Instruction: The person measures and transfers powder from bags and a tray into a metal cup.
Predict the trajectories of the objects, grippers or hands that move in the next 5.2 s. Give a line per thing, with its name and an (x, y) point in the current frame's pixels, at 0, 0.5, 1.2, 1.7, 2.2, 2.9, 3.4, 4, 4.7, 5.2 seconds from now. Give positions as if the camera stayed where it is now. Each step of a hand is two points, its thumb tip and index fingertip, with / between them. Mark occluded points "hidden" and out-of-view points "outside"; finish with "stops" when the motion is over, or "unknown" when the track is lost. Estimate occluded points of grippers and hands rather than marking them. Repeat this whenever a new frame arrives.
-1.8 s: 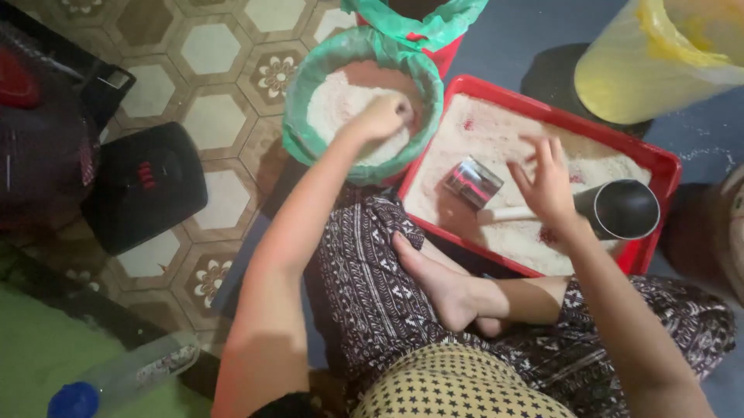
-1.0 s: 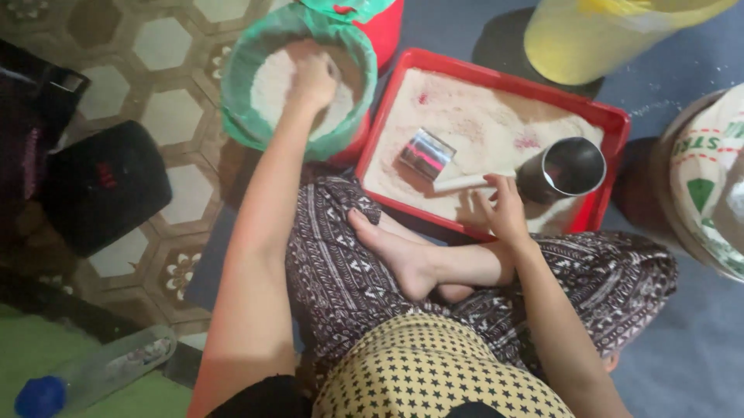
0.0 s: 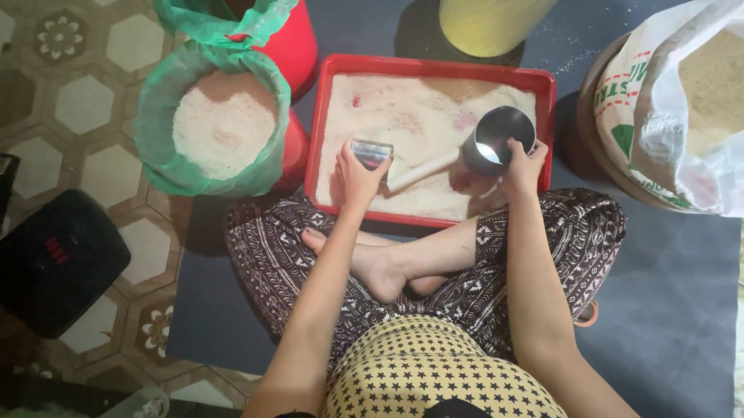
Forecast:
shiny metal cup: (371, 157) (367, 170) (366, 171) (368, 168) (425, 146) (380, 109) (387, 109) (385, 107) (383, 116) (383, 116)
black mug: (500, 139) (491, 125) (455, 121) (482, 110) (467, 129) (468, 103) (406, 65) (418, 70) (477, 121) (446, 128)
left hand: (393, 163)/(351, 139) (371, 167)/(346, 166) (365, 168)/(344, 167) (364, 166)/(349, 163) (410, 137)/(403, 142) (389, 109)/(382, 107) (406, 131)/(410, 116) (397, 130)/(402, 117) (379, 176)/(361, 154) (413, 149)/(417, 134)
right hand: (513, 137)/(530, 137) (499, 117)/(506, 124) (439, 126)/(470, 90) (464, 130)/(489, 91) (446, 148)/(476, 115) (472, 110)/(500, 77) (405, 105)/(408, 55) (412, 107)/(418, 64) (452, 143)/(485, 113) (434, 134)/(470, 111)

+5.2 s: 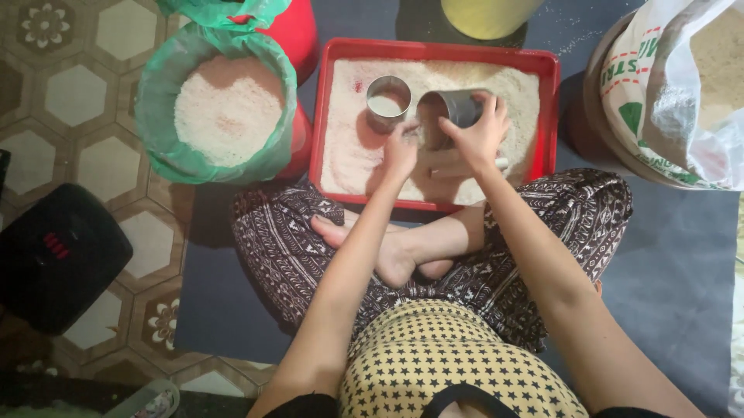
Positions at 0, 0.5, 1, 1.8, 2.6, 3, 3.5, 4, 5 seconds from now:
black mug: (450, 116) (398, 60) (467, 65) (462, 84) (426, 65) (397, 57) (507, 75) (516, 105) (452, 140)
white leveling stick: (465, 168) (451, 172) (465, 164) (374, 161) (382, 165) (382, 165) (382, 165) (374, 154) (377, 144)
left hand: (414, 138)/(418, 123) (452, 177)/(443, 172) (430, 171)/(427, 171) (388, 152)/(384, 141) (382, 118)/(359, 109) (371, 99)/(383, 110) (376, 109)/(360, 108) (411, 165)/(408, 153) (422, 149)/(411, 135)
right hand: (436, 123)/(473, 98) (390, 96)/(393, 54) (457, 106)/(461, 63) (448, 118)/(464, 74) (415, 105)/(432, 54) (398, 95)/(395, 56) (493, 113)/(484, 80) (509, 142)/(515, 99) (447, 143)/(475, 119)

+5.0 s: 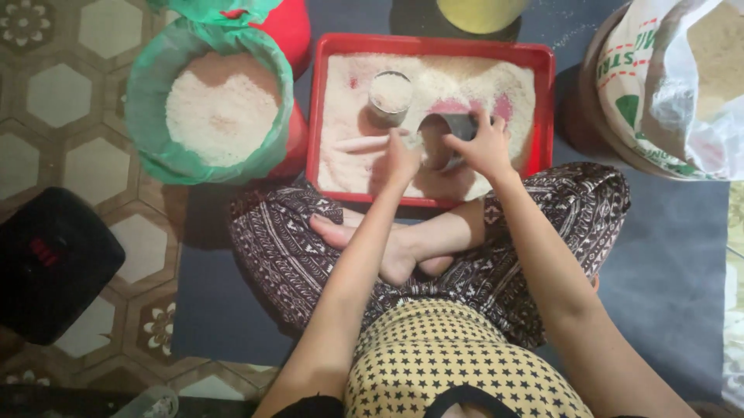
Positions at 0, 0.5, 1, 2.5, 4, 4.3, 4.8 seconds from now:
black mug: (448, 138) (432, 59) (413, 40) (483, 114) (477, 117) stops
white leveling stick: (372, 143) hidden hidden (403, 131) (381, 70) stops
left hand: (417, 147)/(406, 133) (386, 110)/(367, 96) (382, 106)/(372, 97) (401, 142)/(392, 126) (384, 78)/(374, 66) (383, 77)/(375, 64) (381, 78)/(378, 70)
right hand: (442, 141)/(470, 117) (419, 98)/(433, 42) (414, 82)/(411, 30) (475, 118)/(514, 95) (470, 121)/(506, 95) stops

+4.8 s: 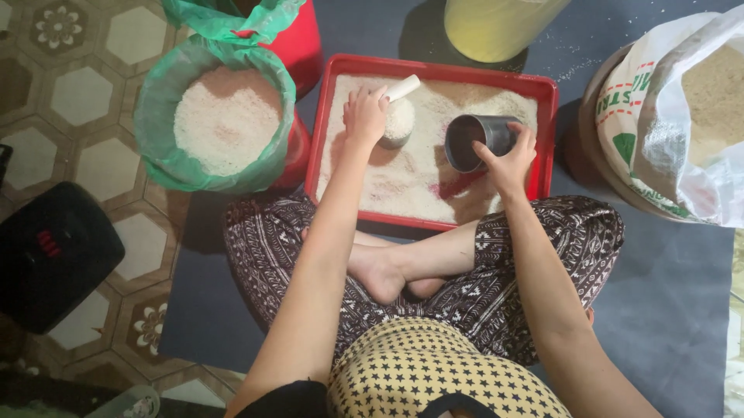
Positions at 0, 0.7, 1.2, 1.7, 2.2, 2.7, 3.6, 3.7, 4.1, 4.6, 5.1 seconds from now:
shiny metal cup: (396, 122) (396, 122) (396, 122) (396, 122) (395, 117) (388, 119) (193, 139) (190, 137) (180, 138) (183, 129) (192, 124)
white leveling stick: (393, 93) (414, 115) (409, 145) (400, 176) stops
left hand: (389, 97)/(388, 89) (407, 116)/(412, 108) (400, 149)/(407, 137) (410, 145)/(390, 117) (417, 134)/(384, 92) (405, 139)/(383, 86) (204, 131)/(213, 85) (199, 130)/(209, 90) (178, 122)/(188, 95) (172, 104)/(200, 103) (171, 99)/(205, 92)
right hand: (471, 146)/(508, 123) (470, 147)/(506, 123) (468, 147)/(505, 124) (495, 127)/(519, 125) (494, 128)/(509, 130) (493, 128)/(504, 133) (502, 138)/(504, 136) stops

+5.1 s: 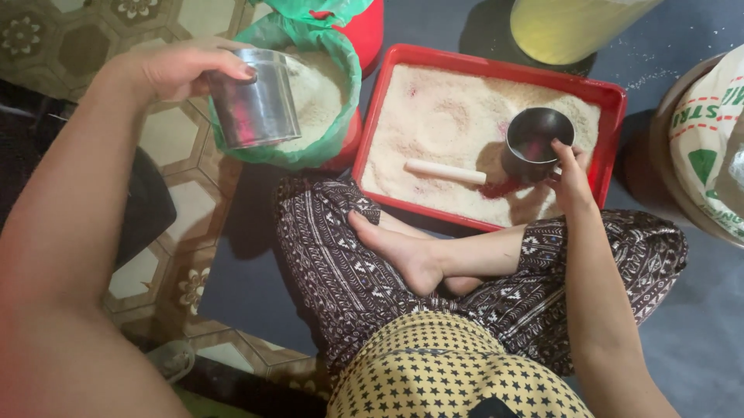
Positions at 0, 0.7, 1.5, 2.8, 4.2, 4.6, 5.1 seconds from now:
left hand: (240, 73)/(269, 69) (219, 71)/(256, 65) (213, 62)/(266, 42) (209, 59)/(269, 40) (207, 62)/(277, 49) (204, 67)/(271, 47) (198, 66)/(267, 43)

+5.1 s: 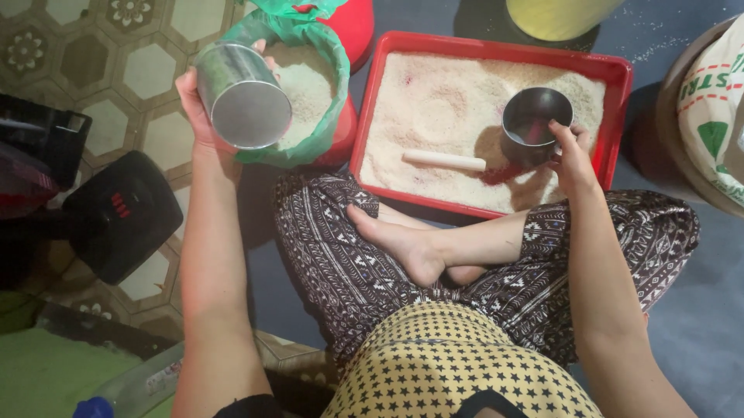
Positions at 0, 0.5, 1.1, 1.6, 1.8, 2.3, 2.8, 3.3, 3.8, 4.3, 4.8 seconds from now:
shiny metal cup: (243, 95) (245, 96) (234, 87) (223, 94) (230, 98) (241, 103) (319, 91) (448, 119) (435, 136) stops
left hand: (189, 71)/(257, 44) (195, 70)/(257, 45) (176, 60)/(250, 25) (164, 66)/(247, 32) (172, 68)/(251, 38) (188, 78)/(257, 53) (276, 62)/(325, 41) (436, 97)/(439, 94) (426, 117)/(420, 118) stops
right hand: (559, 125)/(565, 122) (559, 125)/(564, 121) (559, 125)/(566, 121) (562, 125)/(566, 120) (553, 118)/(569, 123) (560, 126)/(564, 123) (559, 128)/(564, 124) (552, 121)/(572, 123) (519, 136)/(563, 111) (510, 146)/(543, 115) (510, 144)/(544, 115)

